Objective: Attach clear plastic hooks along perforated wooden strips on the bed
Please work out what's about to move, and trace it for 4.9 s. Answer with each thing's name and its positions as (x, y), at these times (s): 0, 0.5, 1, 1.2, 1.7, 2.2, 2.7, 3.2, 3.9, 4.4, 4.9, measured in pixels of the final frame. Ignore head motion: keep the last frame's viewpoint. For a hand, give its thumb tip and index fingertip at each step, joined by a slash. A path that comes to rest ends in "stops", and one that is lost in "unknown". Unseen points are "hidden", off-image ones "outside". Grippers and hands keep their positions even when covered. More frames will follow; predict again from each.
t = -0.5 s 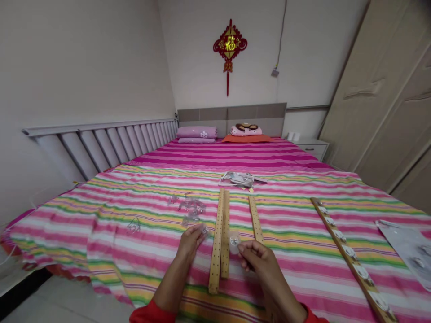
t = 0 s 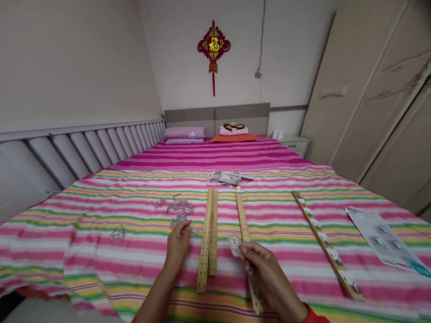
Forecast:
clear plastic adhesive hook: (235, 244) (251, 252) (263, 265) (262, 265) (266, 266) (260, 258) (255, 255) (254, 257) (253, 260) stops
left hand: (195, 227)/(195, 222) (236, 245)/(240, 252) (253, 254)/(250, 247) (258, 256)/(253, 246) (262, 267)/(256, 250) (254, 256)/(254, 254) (253, 255)/(248, 252) (249, 255)/(246, 258) (248, 257)/(246, 259) (247, 257)/(245, 260) (245, 246)/(241, 248)
right hand: (240, 247)/(239, 248) (259, 252)/(255, 256) (269, 264)/(265, 265) (269, 267)/(266, 269) (274, 267)/(267, 260) (274, 252)/(268, 251) (260, 250)/(258, 252) (255, 252)/(257, 257) (255, 254)/(257, 258) (254, 254)/(257, 257) (253, 258)/(257, 254)

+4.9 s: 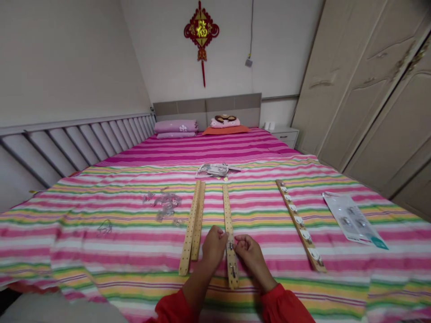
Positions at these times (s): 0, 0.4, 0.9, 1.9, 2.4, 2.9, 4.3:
clear plastic adhesive hook: (178, 223) (178, 223) (178, 221) (171, 220) (220, 236) (240, 262) (229, 225)
left hand: (226, 232)/(223, 234) (224, 229)/(223, 232) (173, 233)/(179, 213) (171, 222)/(173, 222) (209, 245)/(219, 240) (228, 266)/(238, 265) (226, 219)/(225, 221)
right hand: (232, 242)/(236, 239) (232, 243)/(236, 238) (235, 239)/(235, 240) (236, 238)/(236, 240) (235, 233)/(228, 244) (237, 245)/(234, 254) (232, 222)/(234, 225)

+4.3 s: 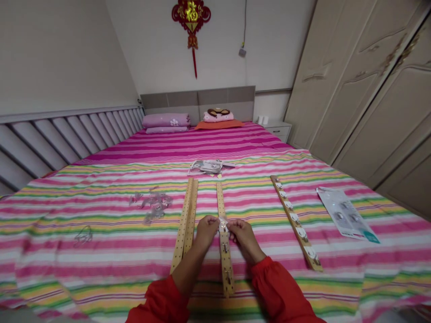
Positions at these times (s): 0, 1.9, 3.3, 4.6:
clear plastic adhesive hook: hidden hidden (187, 223) (228, 230)
left hand: (220, 220)/(219, 223) (210, 211)/(211, 220) (177, 228)/(186, 220) (227, 232)/(225, 230)
right hand: (227, 224)/(229, 226) (227, 223)/(225, 216) (228, 221)/(228, 226) (236, 222)/(230, 232)

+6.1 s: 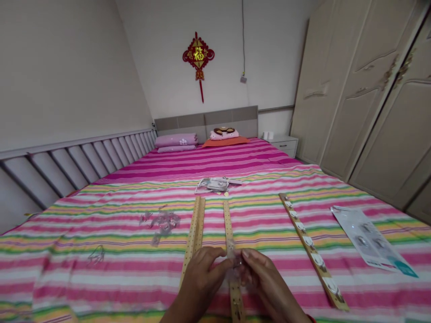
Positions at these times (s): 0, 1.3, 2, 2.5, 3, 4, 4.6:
clear plastic adhesive hook: (236, 263) (230, 235) stops
clear plastic adhesive hook: (156, 240) (156, 240) (156, 240) (156, 240) (156, 240) (160, 235) (162, 232)
left hand: (222, 262)/(234, 260) (230, 229)/(227, 230) (227, 227)/(225, 227) stops
right hand: (242, 253)/(235, 253) (230, 227)/(231, 227) (231, 224)/(231, 223) (230, 225)/(230, 224) (231, 225)/(234, 226) (233, 223)/(234, 228) (234, 222)/(237, 230)

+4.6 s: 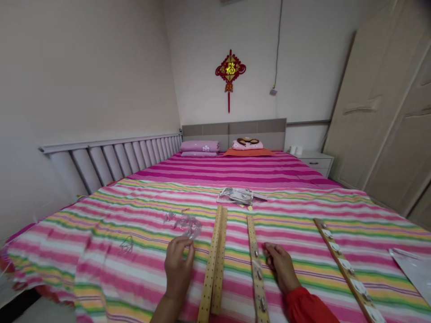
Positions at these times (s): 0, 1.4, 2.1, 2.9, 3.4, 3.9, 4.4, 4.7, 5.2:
clear plastic adhesive hook: (191, 235) (256, 233) (254, 234) stops
left hand: (190, 245)/(192, 244) (255, 228)/(253, 229) (250, 233)/(249, 234) (251, 234)/(248, 233) (251, 236)/(253, 231) (250, 235)/(250, 229) (184, 236)/(183, 235) (184, 236)/(183, 237) (180, 239)/(179, 239)
right hand: (264, 240)/(266, 250) (259, 228)/(262, 233) (256, 229)/(259, 233) (255, 230)/(259, 234) (254, 229)/(257, 235) (260, 224)/(260, 233) (266, 245)/(267, 250) (265, 247)/(267, 252) (266, 249)/(268, 252)

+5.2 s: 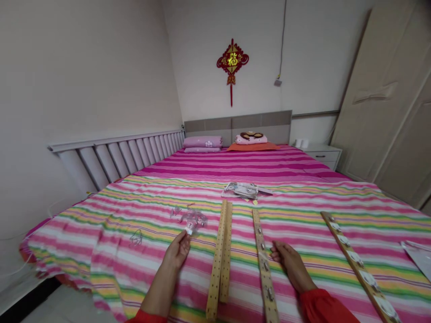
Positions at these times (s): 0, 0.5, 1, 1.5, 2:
clear plastic adhesive hook: (189, 231) (200, 227) (222, 232) (259, 258) (264, 265)
left hand: (187, 232)/(186, 232) (198, 231)/(198, 226) (213, 246)/(216, 240) (247, 274)/(259, 270) (258, 273)/(274, 267)
right hand: (272, 241)/(274, 244) (272, 242)/(274, 245) (274, 240)/(274, 244) (268, 250)/(262, 249) (272, 259)/(267, 264)

